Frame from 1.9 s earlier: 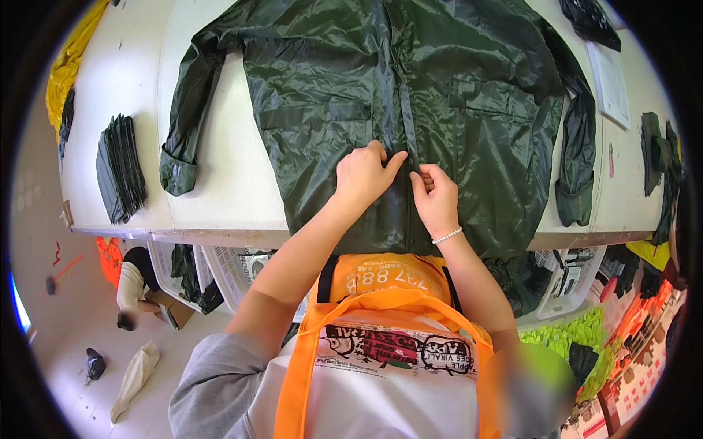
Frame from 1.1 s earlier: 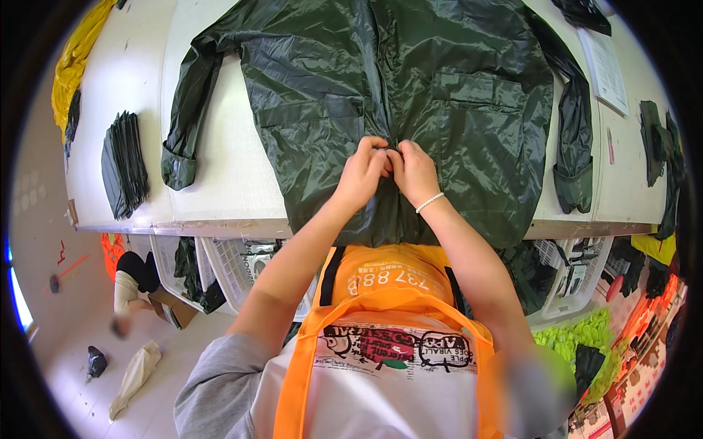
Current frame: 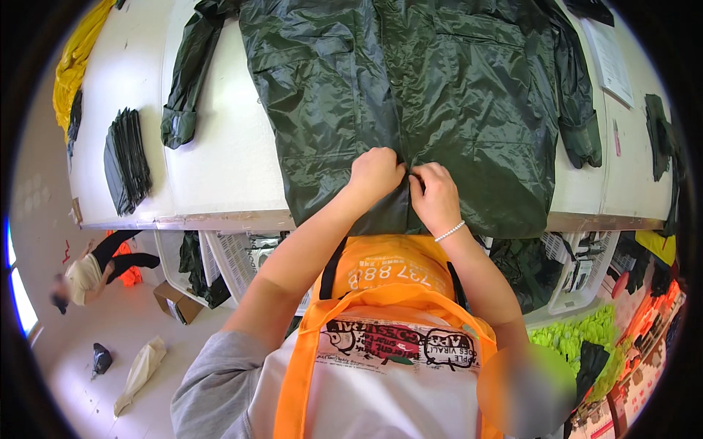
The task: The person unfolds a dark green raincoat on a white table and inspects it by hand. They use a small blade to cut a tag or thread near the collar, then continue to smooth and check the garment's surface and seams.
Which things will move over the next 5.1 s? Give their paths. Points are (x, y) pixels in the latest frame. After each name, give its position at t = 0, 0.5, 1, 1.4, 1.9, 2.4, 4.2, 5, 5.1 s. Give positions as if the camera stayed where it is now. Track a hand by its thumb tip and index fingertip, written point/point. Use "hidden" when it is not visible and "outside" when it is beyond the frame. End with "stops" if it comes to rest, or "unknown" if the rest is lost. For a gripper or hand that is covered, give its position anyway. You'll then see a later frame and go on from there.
dark green raincoat: (390, 33) (392, 42) (420, 56) (423, 58) (414, 79) (376, 43) (321, 51) (385, 71) (384, 74)
small pink thread snips: (616, 138) (616, 138) (616, 138) (616, 138) (615, 117) (386, 80) (303, 116) (413, 160) (413, 155)
left hand: (403, 165)/(387, 169) (398, 167)/(386, 178) (385, 165)/(383, 186) (387, 189)/(383, 208) (408, 212)/(393, 224) (268, 126)/(261, 119) (263, 144)/(261, 142) (346, 228)/(337, 228) (348, 227)/(347, 222)
right hand: (413, 179)/(416, 173) (412, 177)/(411, 174) (392, 186)/(398, 184) (559, 120)/(554, 114) (613, 120)/(612, 120) (373, 86)/(379, 73) (297, 120)/(300, 99) (401, 159)/(401, 155) (403, 155)/(403, 152)

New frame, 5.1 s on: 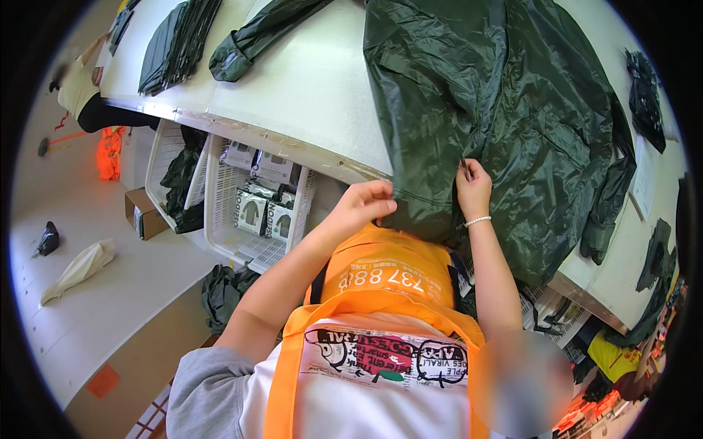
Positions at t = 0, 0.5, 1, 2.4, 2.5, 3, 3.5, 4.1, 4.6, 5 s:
dark green raincoat: (492, 93) (494, 102) (488, 109) (474, 62) (474, 63) (472, 63) (477, 68) (431, 35) (455, 61) (474, 73)
small pink thread snips: (466, 170) (461, 169) (458, 169) (364, 82) (361, 84) (356, 75) (357, 80) (316, 51) (273, 49) (278, 46)
left hand: (392, 204)/(391, 199) (431, 207)/(422, 202) (333, 178)/(329, 177) (362, 83)/(360, 81) (359, 83)/(358, 82) (357, 84)/(355, 82) (329, 112)/(325, 110) (232, 67)/(235, 68) (272, 126)/(282, 125) (312, 56)/(317, 22)
right hand: (458, 166)/(459, 163) (457, 160)/(457, 157) (454, 164)/(455, 159) (386, 83)/(373, 101) (380, 85)/(369, 104) (376, 83)/(363, 101) (375, 87)/(364, 105) (338, 73)/(338, 78) (320, 71)/(324, 69) (343, 65)/(336, 39)

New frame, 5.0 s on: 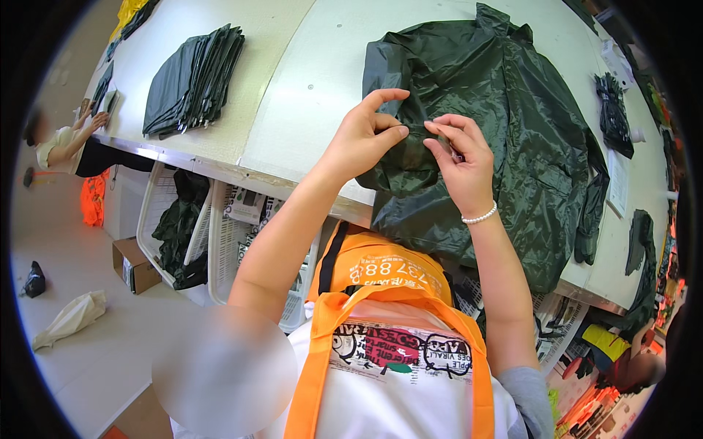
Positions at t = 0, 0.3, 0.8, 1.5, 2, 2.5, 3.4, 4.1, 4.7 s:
small pink thread snips: (446, 144) (454, 146) (444, 126) (441, 129) (453, 131) (473, 107) (498, 121) (500, 163) (478, 192)
left hand: (405, 133)/(404, 101) (415, 133)/(416, 98) (415, 135)/(409, 122) (421, 133)/(412, 126) (426, 127)/(426, 121) (425, 162)/(405, 128) (360, 86)/(346, 93) (385, 121)/(380, 98) (389, 150)/(390, 132)
right hand: (429, 145)/(430, 124) (429, 141)/(431, 131) (430, 127)/(433, 118) (435, 132)/(444, 124) (436, 153)/(428, 122) (448, 95)/(460, 102) (486, 110)/(503, 120) (480, 145)/(493, 158) (457, 187)/(472, 190)

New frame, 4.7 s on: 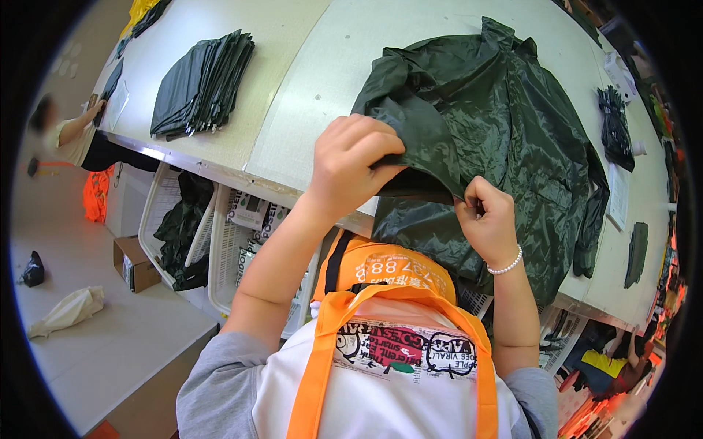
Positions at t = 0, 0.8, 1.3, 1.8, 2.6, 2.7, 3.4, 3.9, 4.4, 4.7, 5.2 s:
dark green raincoat: (500, 156) (487, 153) (494, 175) (503, 179) (484, 177) (484, 177) (495, 169) (507, 170) (510, 168) (515, 170) (512, 173)
small pink thread snips: (478, 205) (427, 178) (527, 265) (528, 271) (513, 202) (512, 202) (563, 202) (557, 238) (550, 242) (564, 223) (549, 244)
left hand: (393, 162)/(394, 145) (388, 170)/(377, 170) (326, 204)/(343, 146) (493, 259)/(496, 232) (504, 200)/(499, 199) (504, 201)/(500, 200) (516, 230)/(506, 229) (545, 228)/(545, 225) (545, 226)/(545, 224) (539, 244)/(540, 241) (510, 239)/(513, 236)
right hand: (457, 200)/(472, 203) (411, 184)/(419, 177) (523, 258)/(524, 253) (527, 272)/(531, 258) (516, 200)/(512, 210) (515, 200)/(512, 210) (552, 208)/(555, 207) (563, 231)/(552, 237) (554, 232)/(545, 238) (559, 222)/(557, 223) (550, 244)/(549, 240)

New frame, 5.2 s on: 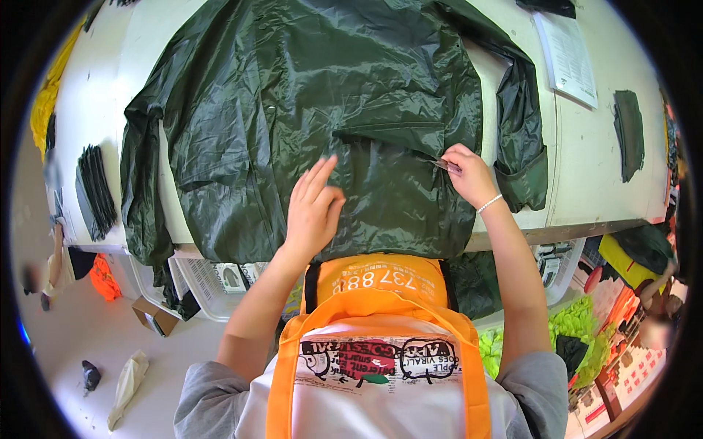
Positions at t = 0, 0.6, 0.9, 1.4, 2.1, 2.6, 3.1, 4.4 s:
dark green raincoat: (302, 115) (316, 130) (315, 134) (303, 132) (314, 116) (362, 153) (401, 212) (437, 227)
small pink thread snips: (447, 166) (543, 172) (509, 163) (429, 147) (543, 165) (574, 189) (552, 216) (596, 231)
left hand: (341, 198)/(338, 196) (342, 264)/(331, 272) (342, 182)/(321, 164) (343, 164)/(345, 154) (401, 164)/(407, 136) (497, 216)/(490, 185) (513, 248)/(520, 234) (555, 215)/(549, 223)
right hand: (450, 165)/(445, 160) (534, 169)/(537, 163) (508, 130)/(504, 119) (435, 151)/(426, 143) (530, 168)/(535, 161) (557, 184)/(555, 181) (534, 226)/(535, 207) (572, 234)/(586, 237)

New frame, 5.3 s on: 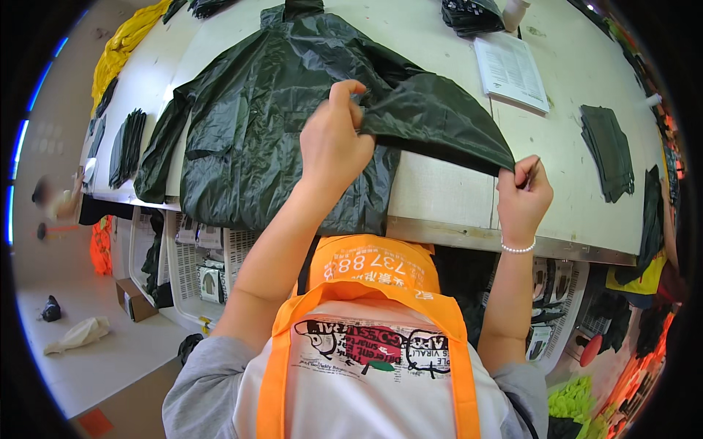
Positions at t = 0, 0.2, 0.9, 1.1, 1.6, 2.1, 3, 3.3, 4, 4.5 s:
dark green raincoat: (280, 123) (279, 123) (287, 120) (287, 122) (260, 117) (258, 101) (269, 119) (267, 114) (274, 108) (277, 108)
small pink thread snips: (525, 181) (513, 190) (465, 169) (460, 171) (399, 178) (359, 191) (313, 206) (364, 186) (265, 198) (279, 196)
left hand: (368, 126)/(365, 93) (403, 148)/(403, 140) (427, 169)/(419, 159) (427, 172)/(421, 161) (387, 222)/(390, 195) (258, 178)/(240, 147) (279, 119)/(272, 103) (257, 204)/(251, 204) (261, 204)/(260, 205) (257, 251)/(251, 252)
right hand: (505, 167)/(517, 180) (489, 179)/(502, 189) (465, 177)/(473, 171) (463, 178)/(470, 172) (382, 182)/(382, 170) (365, 200)/(368, 173) (313, 204)/(322, 194) (349, 188)/(361, 184) (268, 205)/(270, 197) (268, 199)/(281, 193)

